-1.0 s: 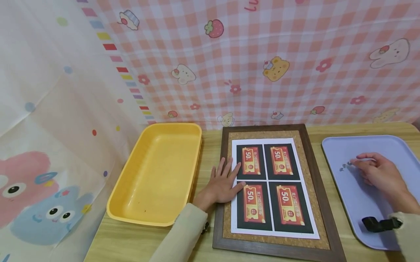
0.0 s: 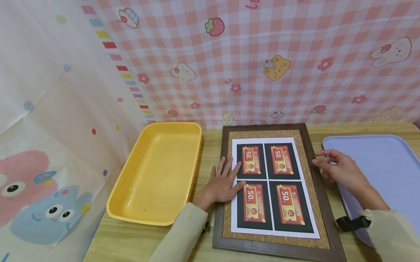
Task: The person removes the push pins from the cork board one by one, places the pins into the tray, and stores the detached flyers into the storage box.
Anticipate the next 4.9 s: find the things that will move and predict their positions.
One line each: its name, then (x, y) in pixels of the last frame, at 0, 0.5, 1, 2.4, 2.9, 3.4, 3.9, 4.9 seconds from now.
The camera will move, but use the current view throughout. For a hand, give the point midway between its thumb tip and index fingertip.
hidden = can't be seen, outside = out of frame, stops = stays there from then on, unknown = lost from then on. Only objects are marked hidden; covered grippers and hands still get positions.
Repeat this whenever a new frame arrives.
white flyer with four red coupons: (268, 180) (268, 180) (268, 180) (268, 180) (268, 179) (267, 178) (267, 175) (263, 164)
right hand: (309, 156) (300, 156) (297, 157) (290, 161) (288, 164) (289, 162) (291, 159) (291, 149)

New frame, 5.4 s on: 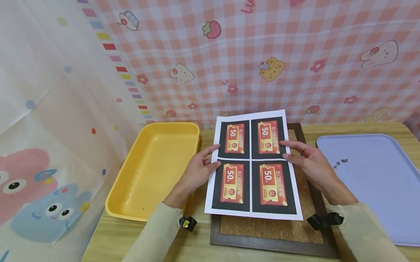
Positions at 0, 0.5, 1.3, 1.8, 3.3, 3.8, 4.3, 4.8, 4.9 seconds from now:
white flyer with four red coupons: (251, 160) (237, 159) (209, 161) (195, 161) (163, 163) (160, 166) stops
left hand: (219, 152) (206, 151) (181, 155) (168, 155) (139, 152) (137, 155) stops
right hand: (278, 145) (265, 144) (234, 145) (219, 146) (188, 154) (184, 157) stops

